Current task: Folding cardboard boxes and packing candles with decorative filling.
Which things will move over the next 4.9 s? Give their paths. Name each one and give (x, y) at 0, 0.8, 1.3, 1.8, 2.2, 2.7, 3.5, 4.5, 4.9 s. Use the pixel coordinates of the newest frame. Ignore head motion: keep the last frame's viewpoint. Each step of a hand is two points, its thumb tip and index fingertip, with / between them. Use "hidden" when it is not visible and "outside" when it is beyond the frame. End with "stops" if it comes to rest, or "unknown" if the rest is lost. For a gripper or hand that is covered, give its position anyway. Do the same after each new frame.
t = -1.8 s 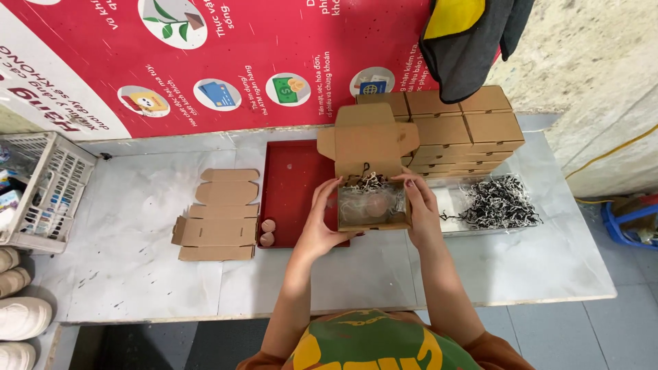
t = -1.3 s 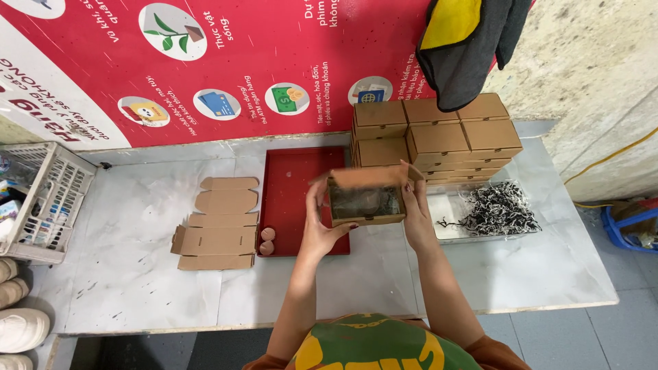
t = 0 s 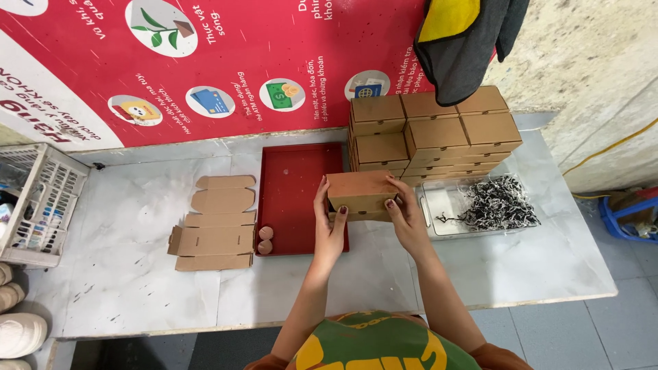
filled brown cardboard box: (362, 195) (379, 145) (382, 136) stops
brown cardboard folding box: (218, 230) (218, 230) (218, 230) (218, 230) (218, 230) (213, 225) (209, 204) (387, 218) (383, 218)
left hand: (344, 206)/(328, 181) (367, 157)/(348, 137) (376, 149)/(356, 130) (376, 148)/(355, 131) (357, 163)/(343, 145) (251, 232)/(245, 225) (205, 217)/(209, 215) (349, 228)/(345, 209) (374, 266)/(353, 198)
right hand: (388, 202)/(389, 180) (396, 165)/(408, 155) (427, 151)/(458, 153) (463, 136)/(514, 141) (447, 148)/(490, 149) (273, 246)/(259, 226) (257, 262)/(246, 219) (422, 230)/(419, 224) (414, 227)/(411, 223)

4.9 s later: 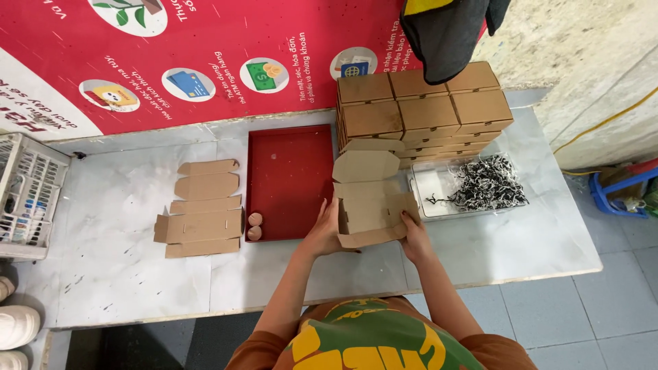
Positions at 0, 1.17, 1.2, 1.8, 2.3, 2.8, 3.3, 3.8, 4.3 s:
brown cardboard folding box: (370, 206) (359, 203) (359, 203) (369, 214) (362, 204) (354, 199) (368, 201) (369, 190) (384, 190)
left hand: (362, 254)/(338, 186) (348, 239)/(331, 193) (349, 240)/(331, 193) (357, 247)/(347, 199) (299, 199)/(323, 186) (335, 206)/(325, 185) (340, 200)/(339, 191) (348, 200)/(338, 184) (385, 192)/(366, 172)
right hand: (403, 213)/(401, 209) (393, 215)/(393, 184) (391, 214)/(391, 184) (375, 208)/(374, 191) (386, 192)/(393, 174) (374, 189)/(378, 177) (393, 191)/(390, 186) (393, 200)/(395, 184) (473, 187)/(476, 180)

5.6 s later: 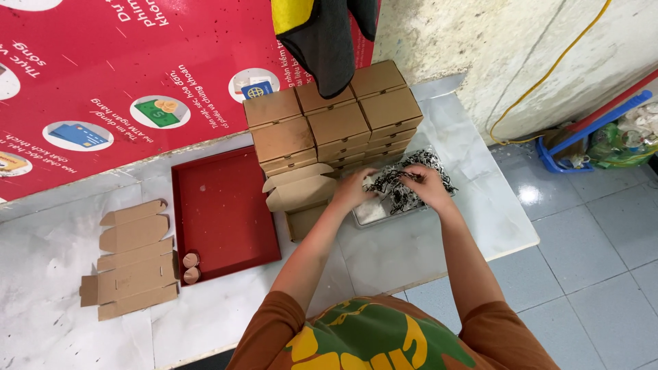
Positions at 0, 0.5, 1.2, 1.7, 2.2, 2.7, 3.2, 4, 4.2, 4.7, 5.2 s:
clump of black and white shredded paper: (389, 182) (383, 180) (359, 180) (328, 181) (304, 214) (308, 220) (312, 219) (301, 224) stops
small clear plastic bag: hidden hidden hidden hidden hidden hidden hidden (378, 175) (371, 175) (323, 200) (271, 213)
left hand: (377, 196)/(377, 170) (382, 183)/(383, 168) (350, 174)/(352, 165) (314, 179)/(316, 170) (300, 210)/(303, 199) (292, 227)/(293, 207) (311, 231)/(312, 222) (340, 209)/(341, 198) (347, 201)/(344, 189) (323, 205)/(324, 204) (276, 213)/(277, 213)
right hand: (401, 178)/(401, 175) (397, 184)/(397, 175) (406, 192)/(403, 175) (386, 195)/(382, 185) (318, 211)/(310, 186) (320, 213)/(316, 208) (320, 204)/(316, 199) (393, 180)/(389, 180) (392, 182)/(387, 179) (339, 215)/(342, 176) (283, 216)/(280, 200)

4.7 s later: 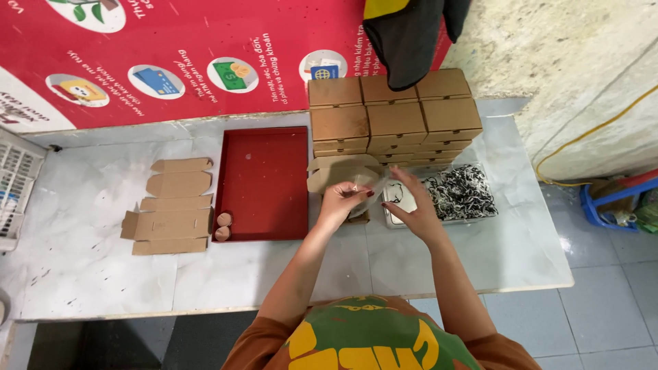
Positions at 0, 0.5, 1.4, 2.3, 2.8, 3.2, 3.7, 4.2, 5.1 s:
small clear plastic bag: (370, 188) (320, 189) (247, 194) (190, 189) (228, 186) (271, 192) (296, 197) (309, 181) (328, 193)
small round pink candle: (224, 219) (224, 219) hidden (237, 202) (300, 184) (273, 184) (302, 196) (321, 193) (341, 196)
left hand: (366, 193)/(367, 193) (323, 191)/(323, 191) (224, 183)/(221, 180) (182, 198)/(180, 191) (220, 196)/(220, 189) (268, 205)/(270, 198) (282, 206)/(286, 199) (287, 181)/(288, 176) (307, 192)/(309, 195)
right hand: (386, 204)/(398, 168) (334, 193)/(335, 176) (276, 214)/(277, 215) (232, 210)/(234, 197) (298, 194)/(299, 176) (283, 185)/(270, 171) (286, 188)/(278, 184) (333, 188)/(333, 171) (358, 191)/(356, 188)

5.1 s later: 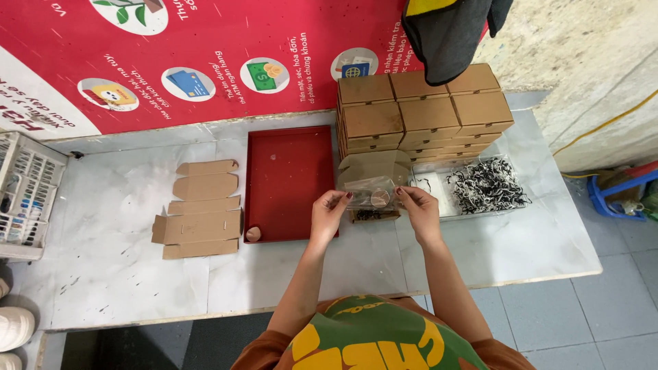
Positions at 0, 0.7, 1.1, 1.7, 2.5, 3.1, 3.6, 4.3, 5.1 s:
brown cardboard folding box: (373, 197) (373, 197) (373, 197) (370, 201) (358, 195) (357, 198) (360, 206) stops
small clear plastic bag: (370, 194) (371, 202) (367, 206) (370, 210) (357, 201) hidden hidden hidden hidden
small round pink candle: (379, 197) (376, 208) (375, 209) (374, 213) (362, 204) hidden hidden hidden hidden
left hand: (350, 195)/(350, 197) (357, 208)/(347, 191) (356, 215)/(345, 195) (350, 219)/(340, 201) (350, 226)/(314, 176) (350, 222)/(320, 177) (355, 220)/(312, 185) (352, 213)/(323, 191) (349, 213)/(318, 205)
right hand: (401, 192)/(397, 188) (388, 200)/(394, 190) (380, 216)/(385, 199) (399, 210)/(402, 197) (394, 194)/(399, 167) (376, 215)/(392, 176) (375, 216)/(410, 176) (393, 207)/(398, 182) (391, 212)/(396, 197)

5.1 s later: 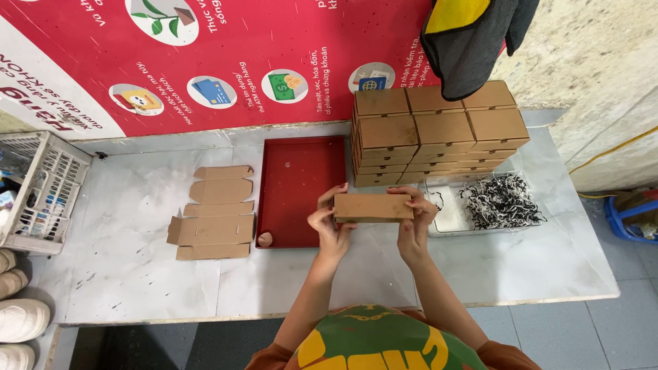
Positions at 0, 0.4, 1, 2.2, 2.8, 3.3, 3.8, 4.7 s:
brown cardboard folding box: (373, 208) (377, 209) (389, 195) (417, 124) stops
flat cardboard box blank: (217, 220) (217, 220) (217, 220) (217, 220) (218, 216) (203, 209) (293, 197) (393, 203)
left hand: (362, 217)/(332, 208) (347, 209)/(336, 175) (373, 224)/(358, 170) (385, 161)/(373, 131) (202, 231)/(158, 246) (166, 218)/(167, 219) (235, 226)/(240, 227) (388, 273)/(342, 196)
right hand: (404, 218)/(410, 203) (408, 219)/(419, 200) (411, 209)/(419, 179) (435, 146)/(458, 127) (328, 224)/(328, 203) (317, 226)/(315, 209) (336, 209)/(338, 192) (426, 208)/(425, 194)

